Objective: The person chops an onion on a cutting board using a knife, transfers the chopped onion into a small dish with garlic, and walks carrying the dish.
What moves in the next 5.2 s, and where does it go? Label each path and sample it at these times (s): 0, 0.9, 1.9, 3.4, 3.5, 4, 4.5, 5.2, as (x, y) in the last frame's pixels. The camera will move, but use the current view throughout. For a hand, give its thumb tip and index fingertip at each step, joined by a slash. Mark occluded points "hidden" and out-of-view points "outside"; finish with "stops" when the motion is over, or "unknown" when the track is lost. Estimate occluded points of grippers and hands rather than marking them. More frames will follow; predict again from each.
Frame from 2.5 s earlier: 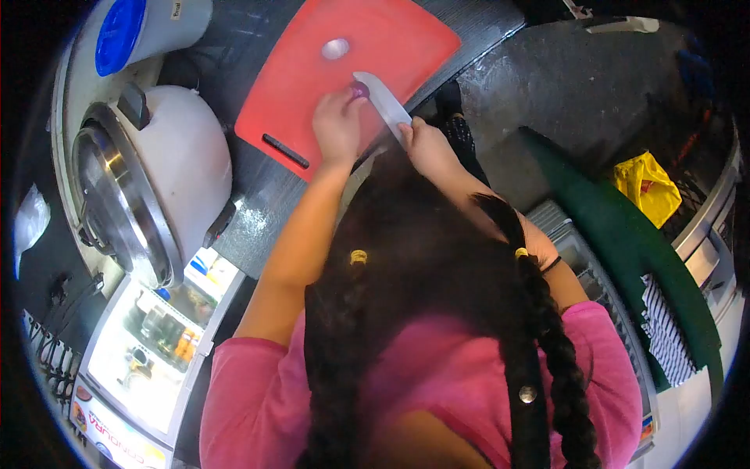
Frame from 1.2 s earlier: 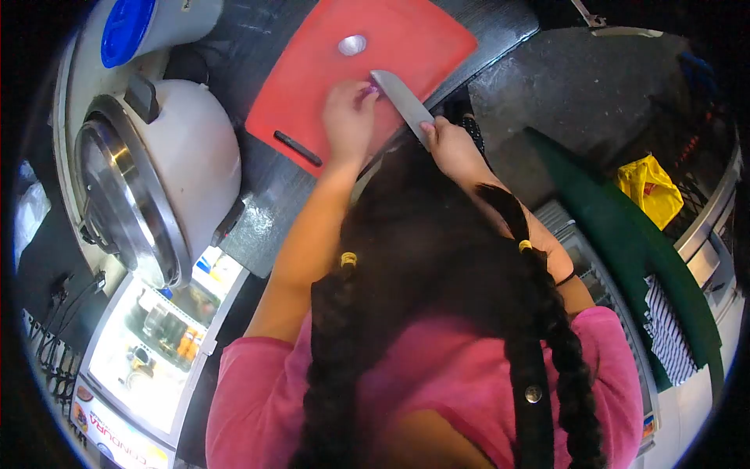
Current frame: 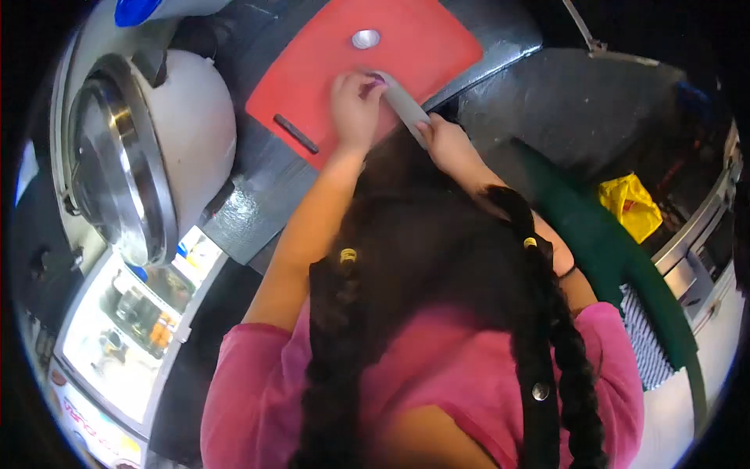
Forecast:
kitchen knife: (409, 110) (402, 86) (401, 94) (394, 103) (392, 102) (388, 105) (388, 107) (379, 108)
red onion half: (375, 81) (360, 78) stops
left hand: (383, 83)/(370, 79) (359, 82)/(356, 69) (357, 84)/(353, 72) (357, 90)/(349, 80) (356, 90)/(350, 80) (354, 92)/(348, 82) stops
right hand: (420, 121)/(429, 126) (441, 106)/(432, 91) (434, 109)/(432, 101) (420, 122)/(421, 116) (421, 121)/(422, 116) (417, 125)/(417, 119) (418, 124)/(419, 118) (403, 117)/(411, 118)

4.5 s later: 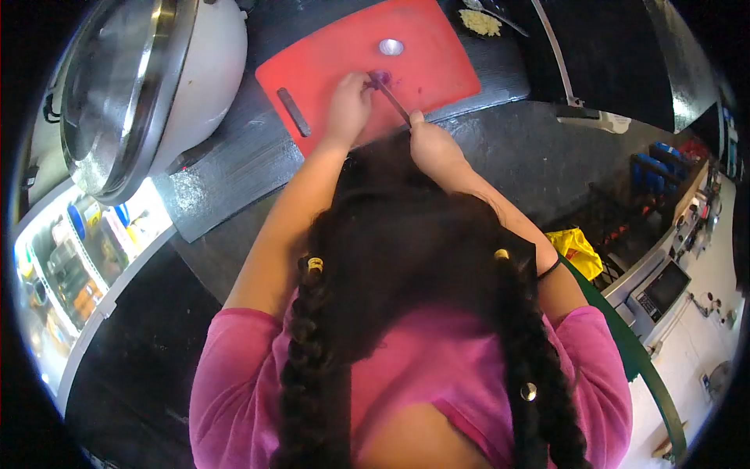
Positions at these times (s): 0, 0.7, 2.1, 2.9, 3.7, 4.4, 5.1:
kitchen knife: (397, 106) (391, 104) (407, 88) (376, 72) (371, 72) (385, 80) (377, 78)
right hand: (420, 127)/(420, 123) (411, 116)/(413, 121) (431, 112)/(433, 108) (403, 90)/(402, 90) (395, 93)/(396, 92) (408, 105)/(408, 99) (402, 97)/(400, 95)

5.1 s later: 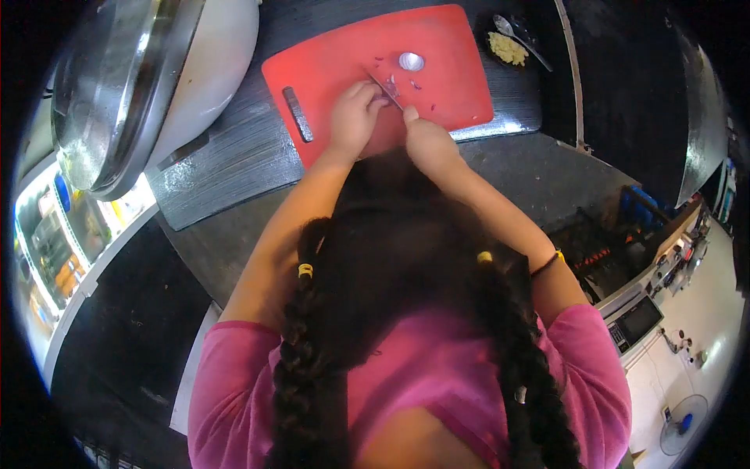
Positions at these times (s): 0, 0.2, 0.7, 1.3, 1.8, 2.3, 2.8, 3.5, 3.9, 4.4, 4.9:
kitchen knife: (391, 97) (381, 79) (382, 85) (382, 90) (373, 81) (374, 74) (389, 98) (376, 85) (382, 93) (377, 89) (379, 96)
right hand: (415, 123)/(412, 119) (408, 107)/(406, 102) (408, 109)/(406, 106) (403, 116)/(405, 113) (394, 105)/(394, 102) (399, 99)/(398, 94) (413, 125)/(412, 118) (397, 110)/(398, 108) (405, 121)/(405, 116) (398, 119)/(398, 115) (398, 121)/(398, 118)

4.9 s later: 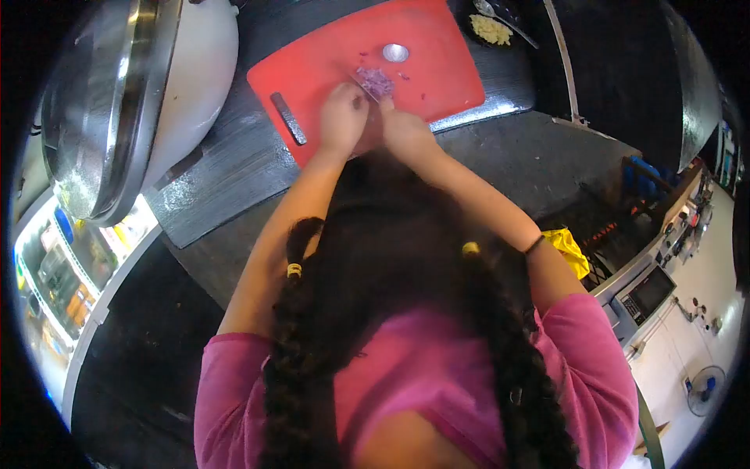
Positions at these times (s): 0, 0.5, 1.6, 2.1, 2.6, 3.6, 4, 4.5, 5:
kitchen knife: (367, 90) (358, 79) (367, 86) (358, 83) (352, 78) (409, 84) (439, 71) (414, 67) (389, 75)
red onion half: (374, 83) (372, 80) (371, 82) (372, 82) (370, 82) (378, 84) (402, 79) (391, 87) (387, 88)
red onion half: (395, 53) (395, 53) (395, 53) (395, 53) (395, 53) (395, 53) (414, 35) stops
left hand: (363, 94)/(361, 93) (360, 92)/(357, 92) (366, 100)/(363, 96) (362, 103)/(362, 100) (361, 106)/(361, 100) (343, 78)/(330, 59) (404, 77)/(398, 53) (393, 123)/(375, 83) (389, 97)/(380, 72)
right hand: (389, 113)/(389, 110) (385, 102)/(385, 101) (389, 103)/(388, 101) (383, 99)/(388, 103) (377, 94)/(377, 95) (433, 99)/(434, 103) (464, 94)/(462, 91) (437, 90)/(436, 84) (415, 95)/(415, 95)

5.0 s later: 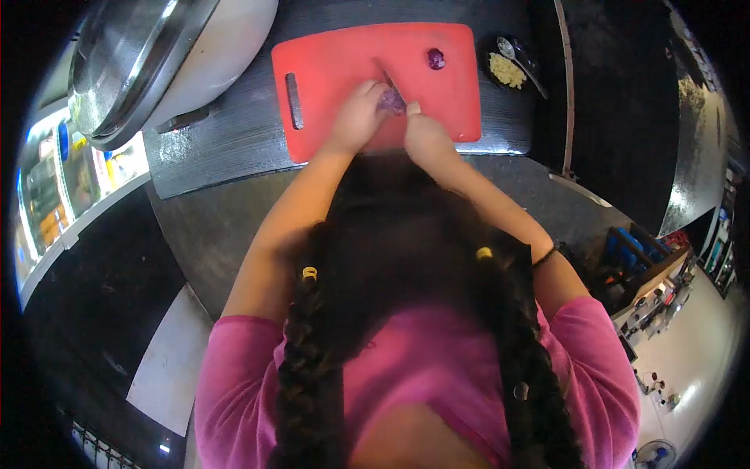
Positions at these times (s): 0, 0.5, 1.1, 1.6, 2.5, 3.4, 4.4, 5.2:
kitchen knife: (396, 89) (383, 75) (375, 73) (380, 89) (375, 98) (417, 100) (395, 89) (384, 78)
left hand: (390, 110)/(388, 84) (383, 105)/(384, 84) (374, 105)/(376, 90) (370, 109)/(372, 95) (367, 112)/(365, 103) (387, 107)/(385, 82) (377, 101)/(384, 79) (371, 99)/(380, 88)
right hand: (414, 113)/(414, 114) (401, 95)/(402, 94) (393, 91)/(394, 95) (392, 108)/(393, 111) (387, 122)/(392, 119) (428, 119)/(425, 123) (405, 114)/(406, 113) (399, 98)/(399, 104)

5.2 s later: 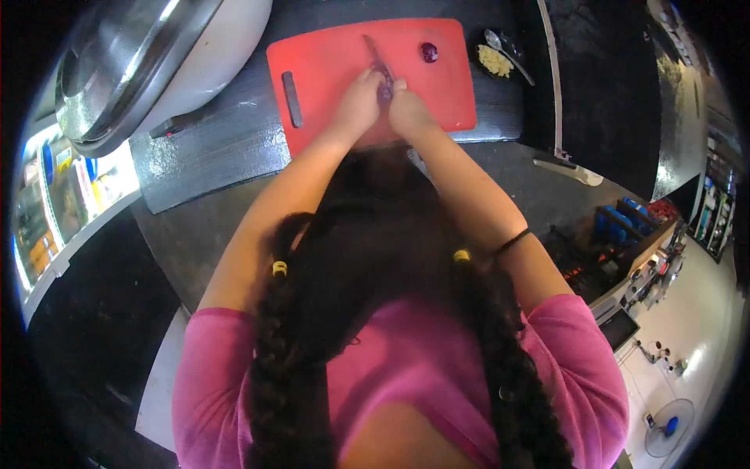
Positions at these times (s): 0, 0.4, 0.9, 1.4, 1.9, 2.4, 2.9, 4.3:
kitchen knife: (384, 70) (385, 73) (382, 79) (377, 74) (377, 75) (374, 83) (373, 82) (398, 75)
left hand: (374, 91)/(382, 80) (371, 97)/(372, 72) (369, 98)/(377, 81) (363, 93)/(369, 83) (369, 92)/(372, 84) (364, 91)/(366, 85) (365, 95)/(369, 90) (357, 101)/(351, 64)
right hand: (402, 89)/(399, 96) (398, 82)/(399, 95) (393, 104)/(397, 100) (385, 90)/(392, 95) (388, 103)/(391, 88) (385, 102)/(394, 103) (385, 107)/(388, 98) (419, 98)/(419, 91)

